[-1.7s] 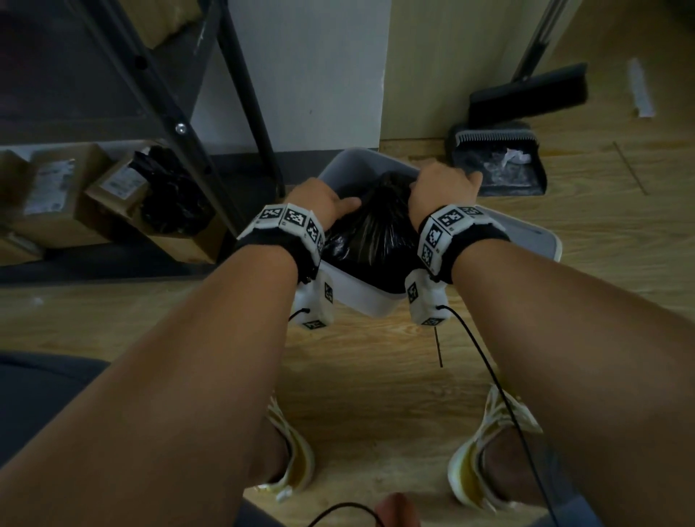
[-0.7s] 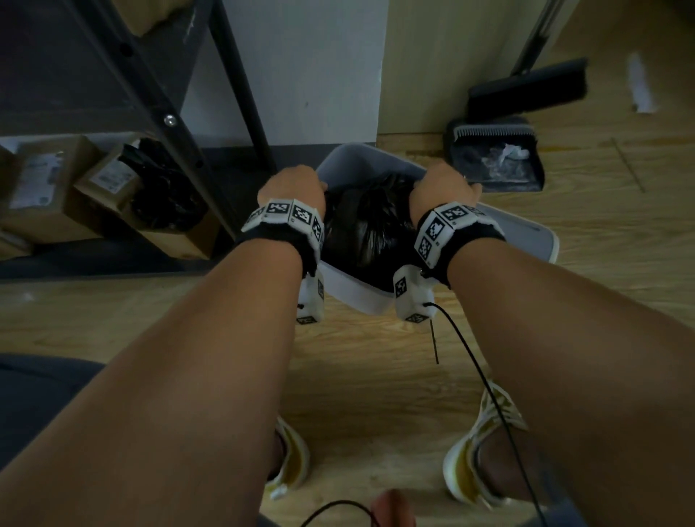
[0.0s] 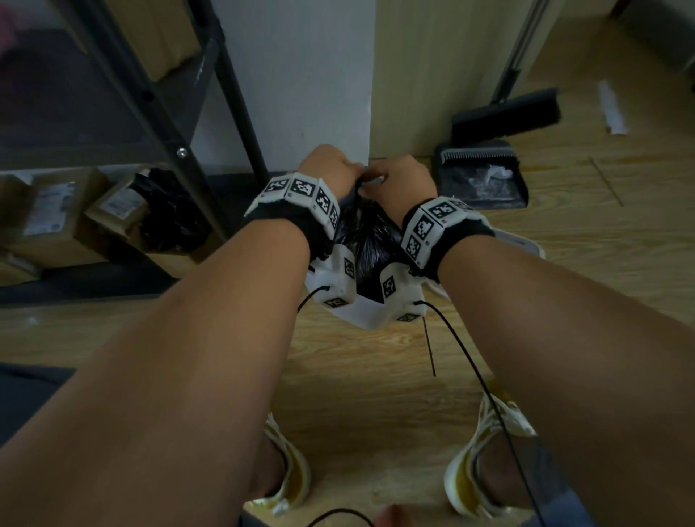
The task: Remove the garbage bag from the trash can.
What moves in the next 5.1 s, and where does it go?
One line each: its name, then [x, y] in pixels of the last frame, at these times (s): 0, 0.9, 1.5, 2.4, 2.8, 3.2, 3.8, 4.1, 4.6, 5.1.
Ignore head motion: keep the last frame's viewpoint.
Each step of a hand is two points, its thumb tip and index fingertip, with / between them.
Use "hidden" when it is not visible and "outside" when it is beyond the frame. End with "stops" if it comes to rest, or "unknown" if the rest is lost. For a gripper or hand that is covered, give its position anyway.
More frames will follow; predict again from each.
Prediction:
filled black garbage bag: [369, 241] [390, 243] [402, 240] [391, 246] [385, 249] [382, 251] [378, 255] [375, 253] [373, 250] [359, 248]
left hand: [359, 165]/[348, 189] [368, 193]/[367, 202] [391, 210]/[387, 216] [379, 198]/[378, 214] [381, 205]/[367, 204] [371, 209]/[371, 199] [359, 197]/[356, 188] [351, 203]/[353, 190] [365, 194]/[364, 195] [349, 205]/[329, 204]
right hand: [361, 184]/[357, 184] [404, 168]/[397, 163] [404, 167]/[395, 161] [413, 191]/[413, 207] [388, 208]/[401, 215] [392, 205]/[391, 206] [383, 207]/[383, 213] [374, 204]/[364, 199] [377, 197]/[364, 202] [377, 206]/[384, 206]

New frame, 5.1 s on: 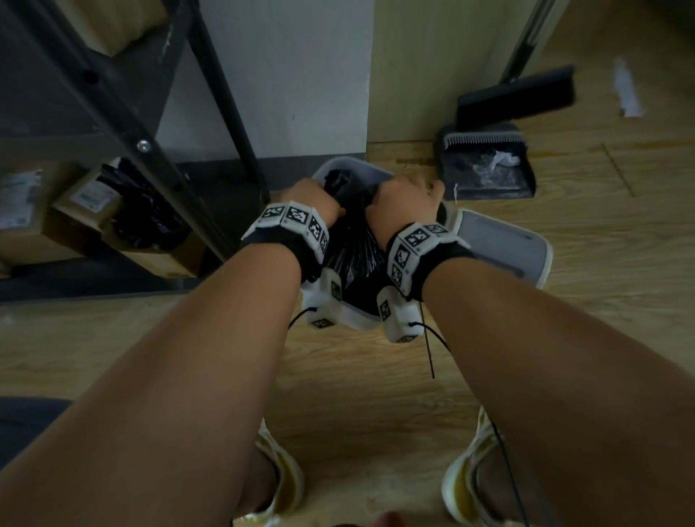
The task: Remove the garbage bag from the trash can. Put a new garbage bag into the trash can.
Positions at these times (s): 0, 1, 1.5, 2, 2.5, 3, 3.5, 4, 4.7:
filled black garbage bag: [355, 248] [356, 251] [356, 222] [395, 100] [450, 74] [426, 134] [406, 140] [403, 135] [408, 128]
left hand: [343, 201]/[322, 198] [313, 237]/[312, 240] [293, 165]/[298, 172] [330, 44]/[308, 47] [430, 44]/[414, 43] [414, 115]/[411, 103] [402, 126]/[400, 110] [396, 119]/[387, 102] [361, 157]/[355, 121]
right hand: [375, 203]/[383, 202] [384, 220]/[385, 227] [401, 161]/[390, 167] outside outside [474, 66]/[463, 76] [435, 92]/[432, 88] [425, 108]/[433, 82] [413, 151]/[419, 107]

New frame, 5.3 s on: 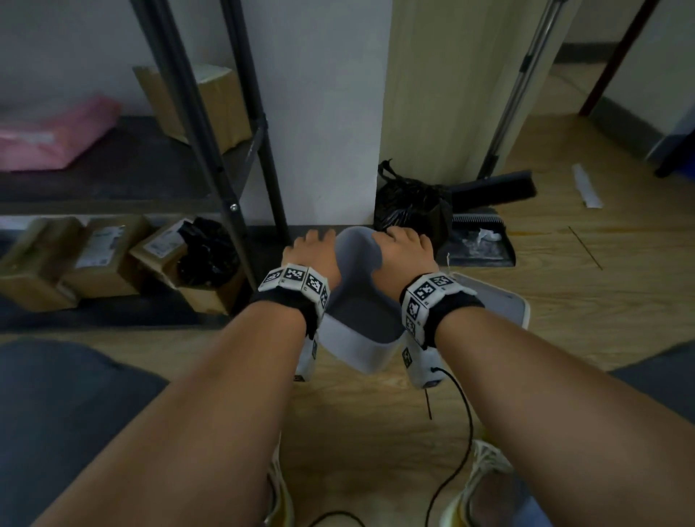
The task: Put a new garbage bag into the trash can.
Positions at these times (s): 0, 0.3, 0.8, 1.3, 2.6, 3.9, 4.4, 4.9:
empty black garbage bag: [206, 253] [206, 253] [206, 253] [206, 253] [199, 255] [243, 251] [347, 237] [383, 277]
left hand: [334, 269]/[330, 230] [297, 287]/[292, 264] [194, 311]/[187, 295] [162, 292]/[159, 285] [167, 279]/[173, 285] [211, 257]/[212, 259] [333, 226]/[306, 199] [350, 203]/[353, 208]
right hand: [376, 266]/[376, 233] [338, 292]/[333, 253] [244, 311]/[232, 277] [213, 288]/[202, 260] [212, 266]/[210, 254] [271, 260]/[267, 256] [386, 252]/[373, 250] [416, 243]/[413, 213]

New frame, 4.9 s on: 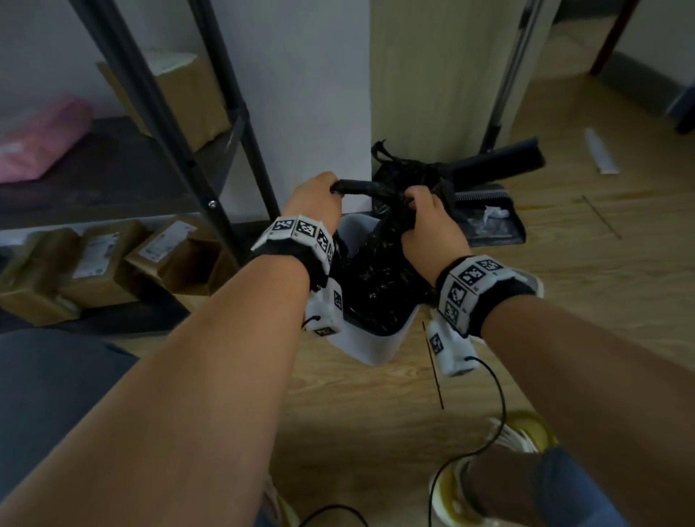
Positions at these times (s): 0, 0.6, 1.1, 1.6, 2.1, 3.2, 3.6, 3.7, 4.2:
empty black garbage bag: [378, 266] [373, 267] [375, 283] [373, 283] [359, 291] [357, 272] [354, 274] [356, 275] [365, 279]
gray plastic trash can: [375, 299] [375, 299] [375, 299] [375, 299] [362, 305] [368, 319] stops
left hand: [336, 189]/[340, 195] [339, 258]/[343, 246] [317, 250]/[314, 253] [317, 263]/[309, 262] [301, 265]/[291, 264] [288, 243]/[283, 249] [254, 242]/[270, 246] unknown
right hand: [410, 227]/[405, 195] [406, 211]/[400, 215] [425, 247]/[436, 240] [418, 261]/[424, 258] [397, 261]/[406, 258] [412, 227]/[411, 231] [416, 242]/[411, 246] unknown

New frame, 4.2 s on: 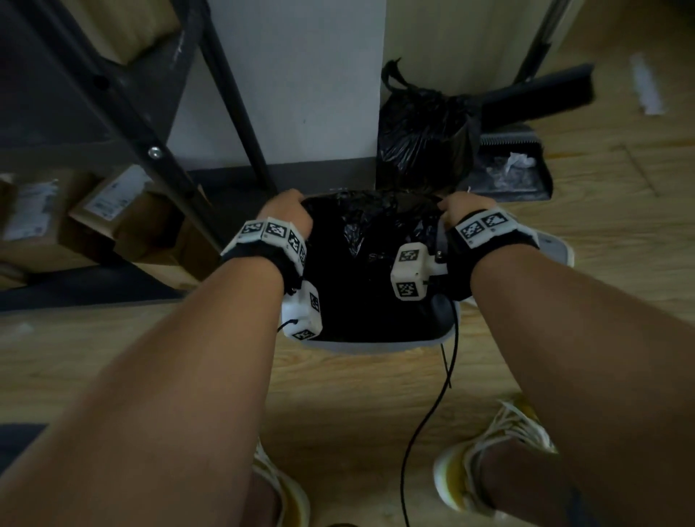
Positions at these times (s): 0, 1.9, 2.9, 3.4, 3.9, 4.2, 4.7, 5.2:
empty black garbage bag: [371, 250] [361, 246] [379, 253] [370, 158] [378, 174] [361, 190] [418, 186] [394, 195]
left hand: [299, 211]/[299, 214] [301, 241]/[304, 227] [372, 242]/[356, 191] [316, 102]/[320, 125] [311, 127]/[312, 123] [290, 147]/[289, 143] [350, 290]/[344, 196] [322, 164]/[330, 176]
right hand: [447, 209]/[445, 211] [372, 291]/[383, 278] [406, 195]/[403, 192] [426, 204]/[423, 149] [430, 169]/[414, 174] [387, 164]/[388, 170] [490, 187]/[490, 171] [462, 118]/[497, 125]

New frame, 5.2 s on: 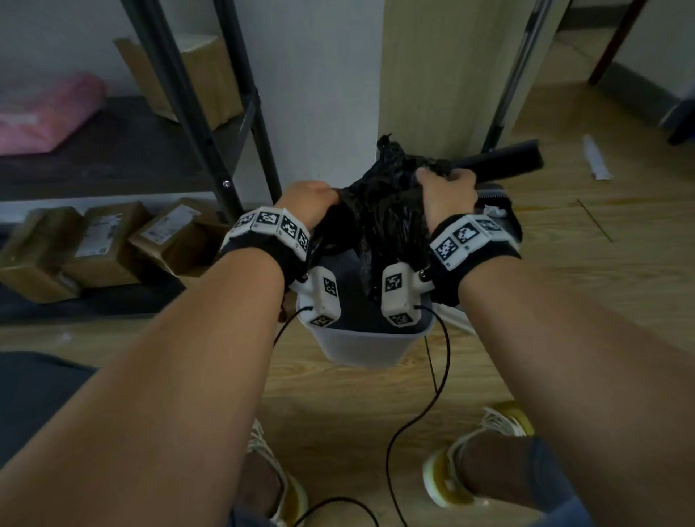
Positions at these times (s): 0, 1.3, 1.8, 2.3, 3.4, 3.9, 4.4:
empty black garbage bag: [382, 217] [334, 238] [371, 240] [368, 262] [369, 298] [376, 286] [364, 274]
left hand: [334, 196]/[339, 204] [301, 123]/[314, 118] [269, 153]/[271, 149] [324, 172]/[325, 178] [375, 265]/[356, 253] [315, 257]/[309, 260] [296, 218]/[283, 216]
right hand: [424, 168]/[450, 174] [359, 203]/[393, 155] [481, 184]/[489, 174] [408, 209]/[410, 206] [392, 239]/[394, 245] [428, 225]/[428, 234] [429, 216]/[428, 224]

